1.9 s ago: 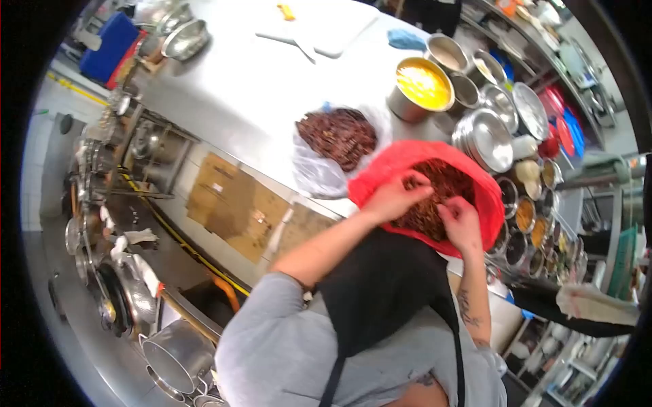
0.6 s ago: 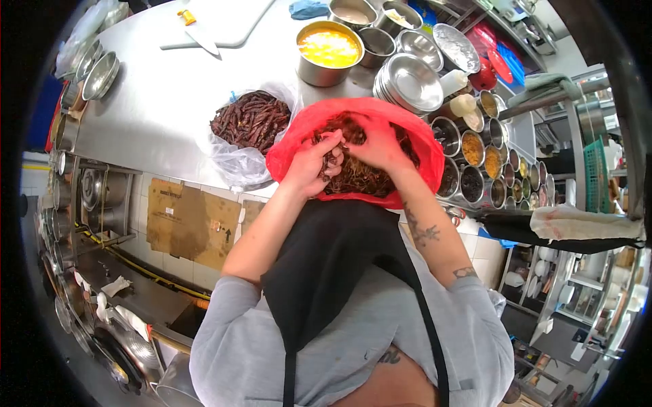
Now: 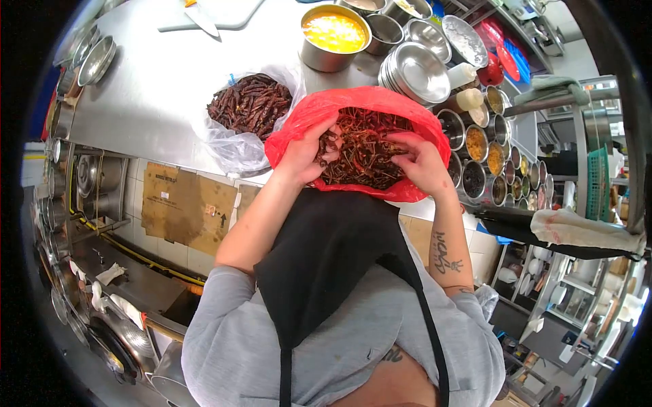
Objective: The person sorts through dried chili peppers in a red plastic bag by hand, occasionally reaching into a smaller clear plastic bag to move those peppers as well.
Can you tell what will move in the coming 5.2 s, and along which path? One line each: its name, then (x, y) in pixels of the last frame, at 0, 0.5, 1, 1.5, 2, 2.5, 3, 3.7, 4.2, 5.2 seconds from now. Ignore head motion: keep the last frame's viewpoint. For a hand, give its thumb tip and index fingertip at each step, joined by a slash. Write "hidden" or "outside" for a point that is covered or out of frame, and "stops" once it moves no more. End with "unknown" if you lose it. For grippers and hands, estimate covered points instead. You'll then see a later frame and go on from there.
red plastic bag of dried chilies: (358, 142) (358, 142) (358, 142) (358, 142) (358, 142) (358, 142) (358, 142) (357, 145) (363, 141) (372, 143)
handful of dried chilies: (327, 147) (341, 138) (343, 146) (337, 139) (352, 158) (329, 133) (345, 140) (263, 84) hidden hidden
left hand: (331, 115)/(329, 131) (365, 144)/(361, 141) (365, 151)/(362, 143) (358, 149)/(353, 144) (356, 165)/(364, 159) (350, 134)/(352, 137) (371, 147)/(365, 151) (269, 89)/(262, 70) (371, 152)/(374, 134) (375, 131)/(368, 121)
right hand: (393, 163)/(388, 136) (403, 147)/(397, 130) (379, 134)/(372, 127) (384, 126)/(384, 122) (392, 141)/(391, 137) (361, 143)/(364, 139) (372, 136)/(368, 133) (381, 144)/(388, 116) (379, 144)/(376, 122) (380, 136)/(376, 131)

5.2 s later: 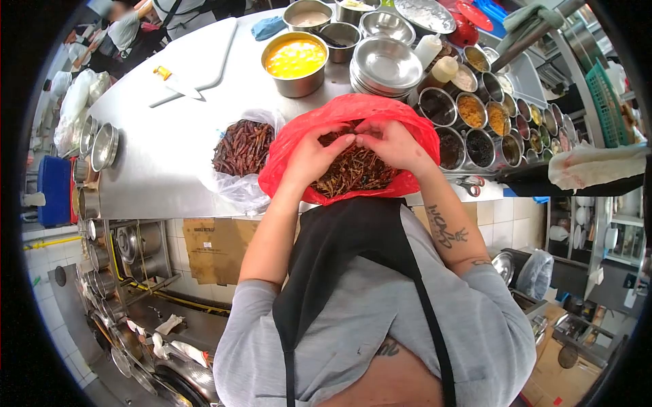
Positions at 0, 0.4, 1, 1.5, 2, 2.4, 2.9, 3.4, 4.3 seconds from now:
handful of dried chilies: (330, 138) (337, 141) hidden hidden (323, 122) (321, 129) (337, 129) (327, 127) hidden
left hand: (349, 138)/(344, 130) (336, 119)/(345, 123) (335, 116)/(335, 117) (329, 110)/(334, 111) (317, 100)/(329, 100) (322, 107)/(324, 112) (343, 106)/(344, 110) (327, 102)/(332, 107) (325, 111)/(324, 116)
right hand: (358, 141)/(355, 136) (356, 141)/(351, 135) (351, 126)/(352, 114) (349, 124)/(351, 110) (359, 134)/(357, 125) (347, 123)/(352, 118) (358, 113)/(356, 108) (341, 123)/(343, 118) (336, 115)/(337, 113)

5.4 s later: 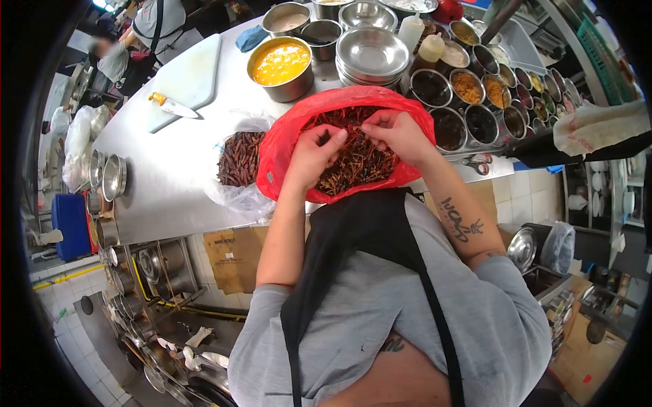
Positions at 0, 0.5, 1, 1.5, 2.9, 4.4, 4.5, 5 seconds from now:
handful of dried chilies: (323, 139) (323, 140) (325, 158) (330, 154) (326, 165) (322, 152) (324, 154) (330, 155)
left hand: (344, 132)/(344, 139) (337, 138)/(339, 139) (332, 133)/(329, 142) (325, 128)/(336, 137) (302, 126)/(311, 142) (322, 129)/(325, 139) (324, 130)/(327, 140) (334, 131)/(335, 137)
right hand: (364, 127)/(364, 131) (365, 132)/(357, 129) (377, 153)/(364, 146) (362, 147)/(360, 136) (335, 177)/(331, 175) (374, 124)/(375, 117) (378, 133)/(372, 123) (376, 138)/(375, 134)

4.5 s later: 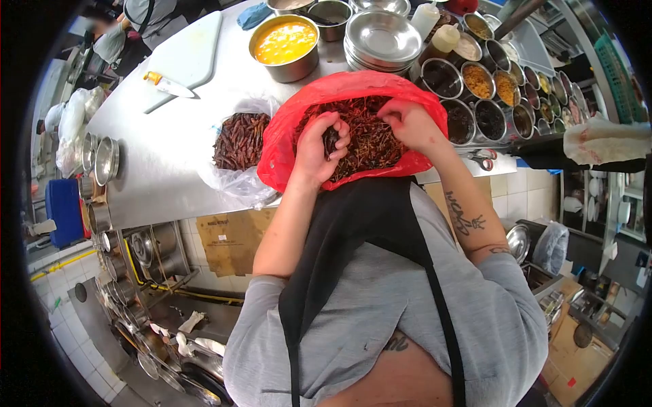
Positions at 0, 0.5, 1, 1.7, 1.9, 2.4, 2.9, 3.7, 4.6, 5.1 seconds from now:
handful of dried chilies: (330, 140) (336, 141) (335, 129) (330, 145) (330, 137) (346, 132) (342, 139) (339, 143) (244, 122) hidden
left hand: (331, 114)/(333, 125) (342, 116)/(342, 123) (352, 119)/(355, 126) (329, 110)/(334, 129) (344, 122)/(346, 128) (364, 130)/(360, 120) (359, 132)/(359, 131) (343, 115)/(352, 123) (249, 120)/(241, 110) (352, 172)/(359, 126)
right hand: (386, 121)/(381, 110) (385, 126)/(383, 122) (367, 122)/(364, 124) (385, 117)/(378, 109) (377, 116)/(376, 109) (362, 118)/(360, 117) (375, 103)/(374, 107) (367, 111)/(370, 111) (377, 128)/(372, 102) (400, 169)/(381, 117)

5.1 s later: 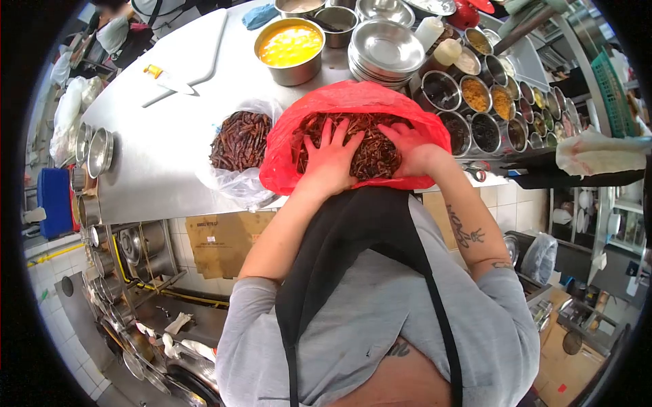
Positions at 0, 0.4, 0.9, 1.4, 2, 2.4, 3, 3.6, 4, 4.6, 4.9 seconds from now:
handful of dried chilies: hidden hidden hidden hidden (332, 137) (338, 146) (347, 140) (348, 164) stops
left hand: (351, 178)/(360, 134) (355, 146)/(354, 116) (329, 124)/(319, 105) (348, 168)/(345, 121) (347, 127)/(348, 130) (358, 146)/(353, 135) (328, 114)/(343, 127) (360, 167)/(351, 157) (361, 167)/(357, 160) (350, 161)/(339, 151) (358, 160)/(351, 155)
right hand: (397, 177)/(381, 125) (384, 150)/(378, 126) (395, 116)/(397, 104) (382, 145)/(385, 135) (381, 137)/(379, 127) (379, 143)/(380, 137) (366, 140)/(362, 138) (372, 157)/(367, 153) (374, 163)/(372, 157) (378, 149)/(370, 139) (374, 150)/(365, 138)

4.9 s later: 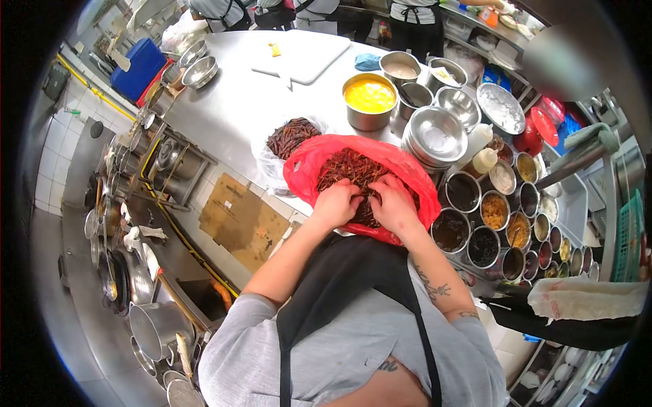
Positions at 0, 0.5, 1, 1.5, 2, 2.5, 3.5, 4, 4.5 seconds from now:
handful of dried chilies: (354, 199) (355, 201) (341, 183) (339, 190) (338, 191) (355, 194) (354, 190) (340, 183) (338, 195)
left hand: (358, 201)/(356, 196) (365, 206)/(362, 201) (354, 178)/(353, 188) (339, 175)/(344, 173) (354, 190)/(355, 187) (365, 200)/(361, 194) (359, 169)/(360, 178) (339, 164)/(342, 174) (342, 177)/(346, 183)
right hand: (373, 200)/(372, 188) (368, 195)/(368, 192) (364, 196)/(365, 198) (366, 208)/(359, 179) (378, 191)/(382, 187) (371, 193)/(373, 187) (371, 193)/(371, 194) (374, 208)/(373, 203) (373, 204)/(377, 196)

